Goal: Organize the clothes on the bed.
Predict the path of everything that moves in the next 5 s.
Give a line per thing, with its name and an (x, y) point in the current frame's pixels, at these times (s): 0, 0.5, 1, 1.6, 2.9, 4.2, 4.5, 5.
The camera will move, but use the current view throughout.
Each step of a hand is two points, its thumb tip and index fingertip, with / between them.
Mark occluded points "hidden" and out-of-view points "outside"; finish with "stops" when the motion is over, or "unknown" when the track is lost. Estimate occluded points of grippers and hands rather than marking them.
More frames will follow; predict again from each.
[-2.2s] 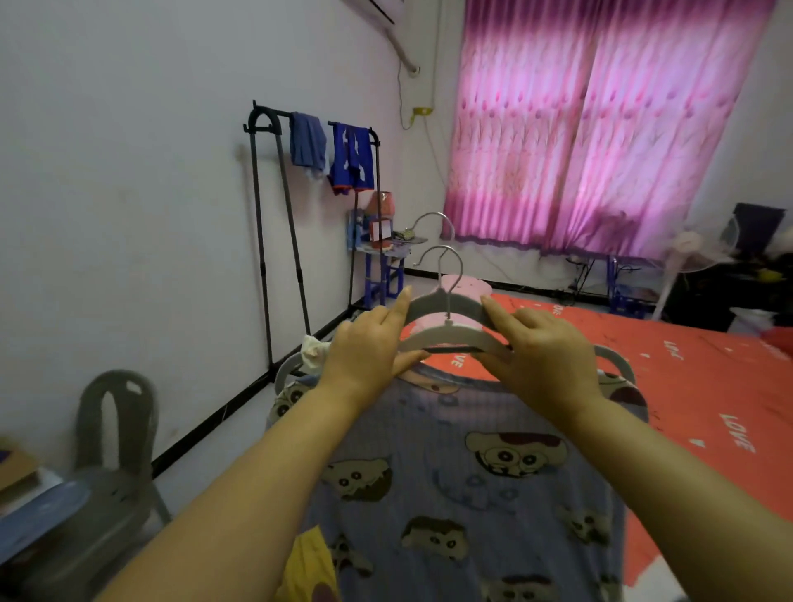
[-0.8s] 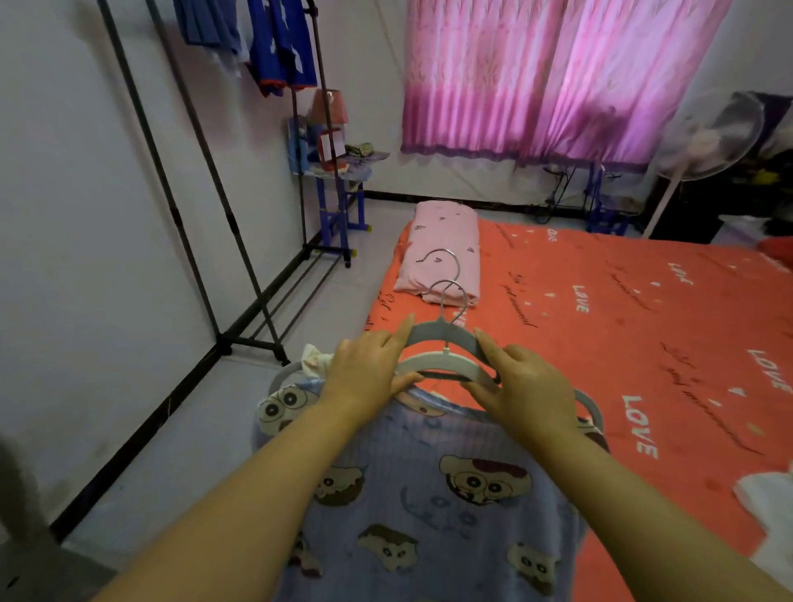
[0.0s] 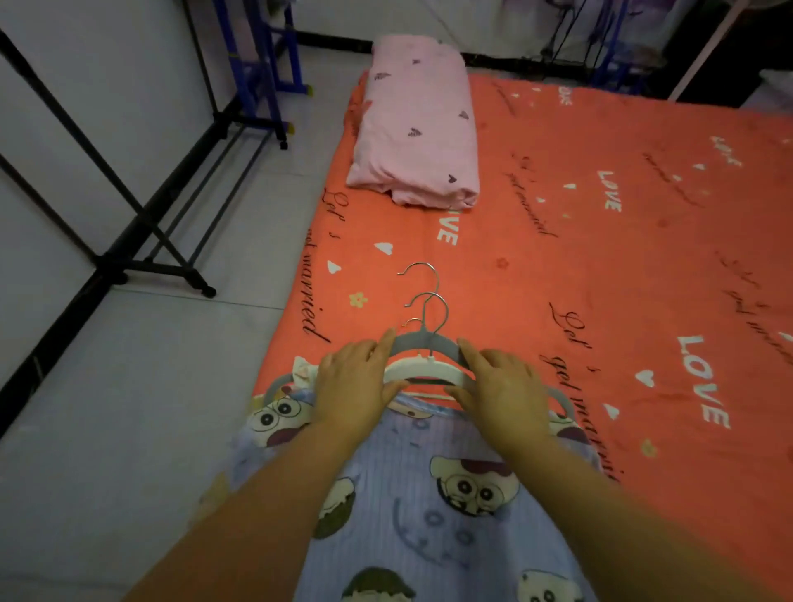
lavender cartoon nightshirt on white hanger: (415, 521) (403, 546) (418, 586) stops
cream sleeveless dress on gray hanger: (304, 372) (328, 390) (328, 390) (328, 390) hidden hidden hidden hidden
mustard yellow patterned garment on hanger: (213, 499) (220, 517) stops
left hand: (409, 368)/(393, 310) (398, 428)/(376, 389) (395, 432)/(378, 386) (518, 582)/(506, 504) unknown
right hand: (449, 394)/(463, 342) (428, 429)/(439, 401) (429, 437)/(437, 403) outside/(615, 553) unknown

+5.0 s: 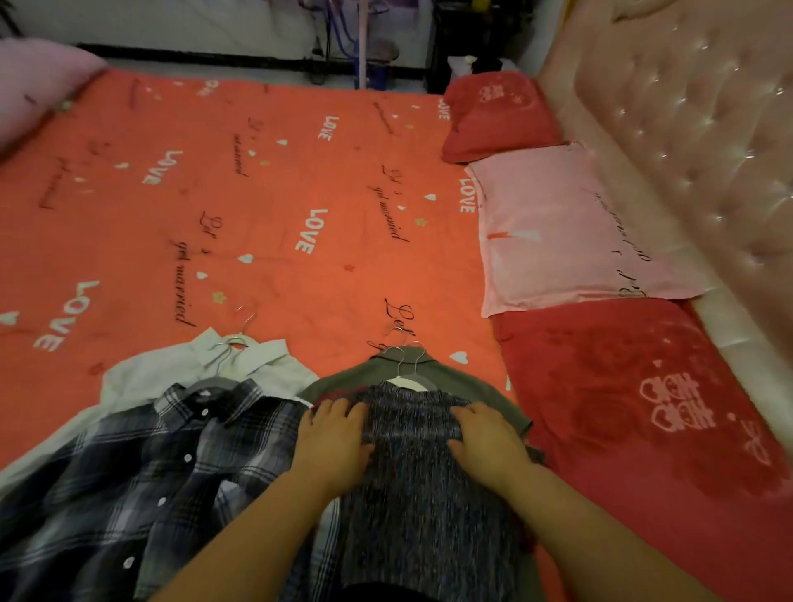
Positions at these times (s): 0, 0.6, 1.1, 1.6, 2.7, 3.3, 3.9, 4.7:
bunch of dark gray, red and olive clothes on hangers: (421, 496) (421, 496) (419, 447) (409, 449) (420, 426) (349, 358) hidden hidden
left hand: (376, 435)/(365, 397) (388, 391)/(379, 368) (377, 374)/(367, 350) (386, 382)/(364, 351) (392, 368)/(381, 309) (275, 277)/(199, 91) unknown
right hand: (447, 436)/(452, 404) (406, 382)/(420, 370) (400, 353)/(401, 341) (399, 388)/(414, 346) (430, 384)/(436, 316) (385, 281)/(381, 95) unknown

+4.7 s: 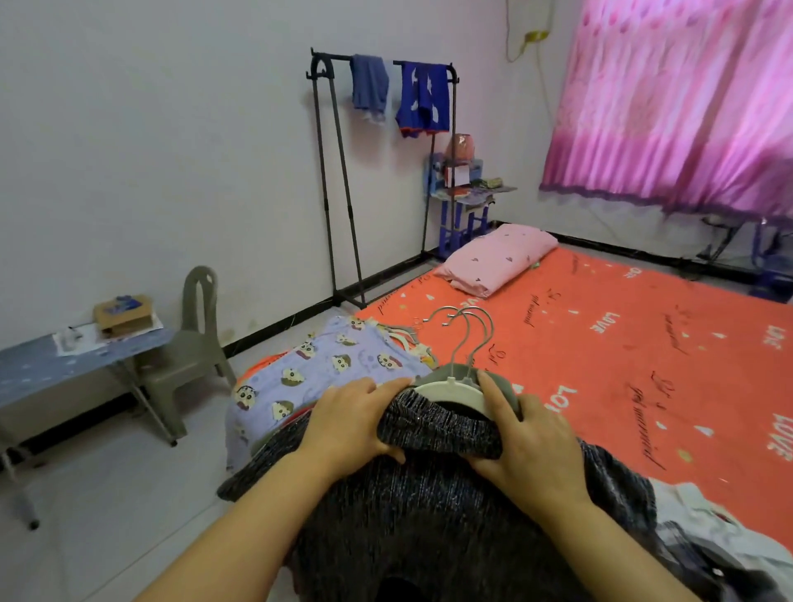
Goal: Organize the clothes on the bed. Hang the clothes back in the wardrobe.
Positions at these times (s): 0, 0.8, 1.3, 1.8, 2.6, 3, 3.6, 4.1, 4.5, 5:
bunch of dark gray, red and olive clothes on hangers: (434, 521) (408, 400) (464, 396) (485, 456) (481, 462) stops
left hand: (414, 444)/(411, 362) (416, 363)/(438, 325) (474, 362)/(490, 330) (482, 446)/(493, 408) (468, 429)/(479, 410) (445, 382)/(455, 364) (368, 337)/(375, 319) (335, 318)/(343, 304) (321, 317)/(330, 308) (355, 328)/(360, 323)
right hand: (467, 476)/(483, 378) (437, 394)/(473, 346) (492, 382)/(527, 351) (499, 442)/(520, 436) (497, 454)/(513, 437) (471, 418)/(491, 400) (399, 370)/(420, 349) (362, 346)/(379, 328) (339, 338)/(356, 329) (380, 338)/(391, 331)

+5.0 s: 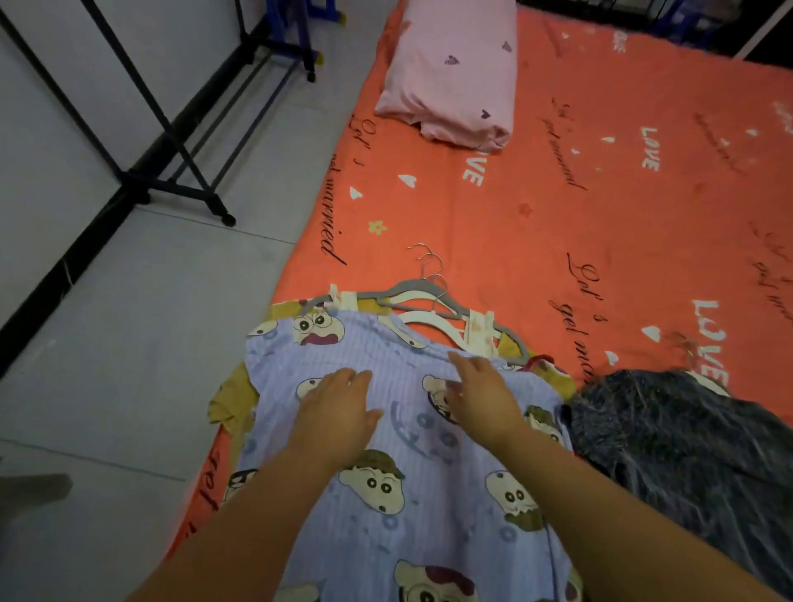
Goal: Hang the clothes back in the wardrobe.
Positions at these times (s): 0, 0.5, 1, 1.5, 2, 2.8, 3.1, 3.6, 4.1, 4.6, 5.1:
lavender cartoon nightshirt on white hanger: (403, 490) (411, 477) (390, 480) outside hidden hidden hidden hidden hidden hidden hidden
left hand: (384, 398)/(370, 360) (385, 379)/(377, 346) (309, 359)/(308, 296) unknown
right hand: (449, 385)/(452, 348) (449, 334)/(445, 314) (396, 367)/(365, 326) unknown

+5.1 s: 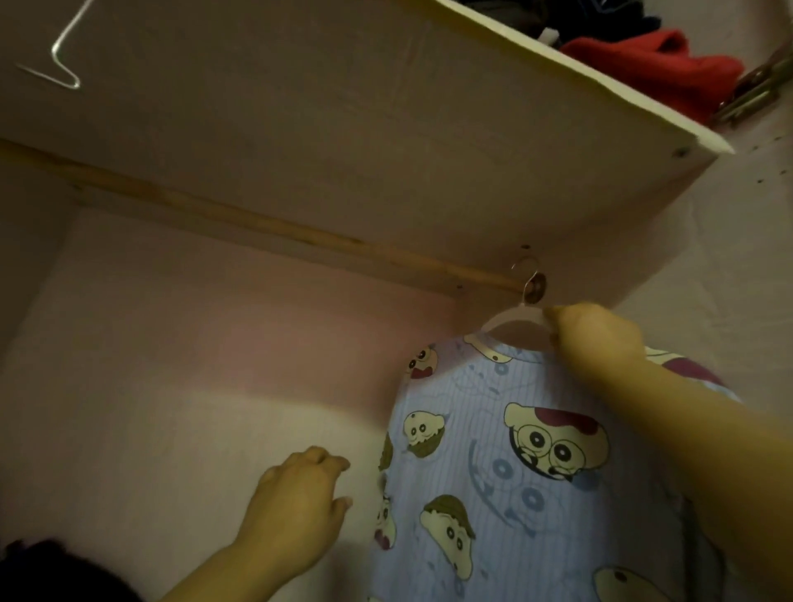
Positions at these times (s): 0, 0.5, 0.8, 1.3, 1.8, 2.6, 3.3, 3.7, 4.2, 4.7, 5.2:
lavender cartoon nightshirt on white hanger: (520, 490) (505, 492) outside stops
left hand: (359, 475)/(361, 431) (341, 479)/(341, 438) (326, 510)/(326, 464) outside unknown
right hand: (570, 330)/(553, 322) (541, 363)/(532, 343) (517, 426)/(508, 394) outside unknown

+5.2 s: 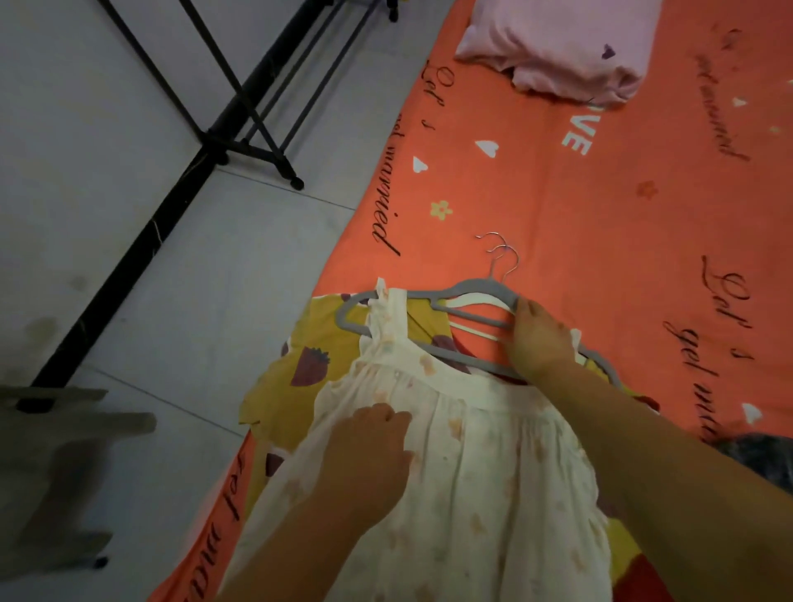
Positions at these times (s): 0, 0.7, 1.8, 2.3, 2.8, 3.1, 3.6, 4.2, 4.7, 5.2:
left hand: (416, 426)/(415, 393) (339, 484)/(326, 391) unknown
right hand: (514, 329)/(518, 303) (463, 345)/(477, 291) unknown

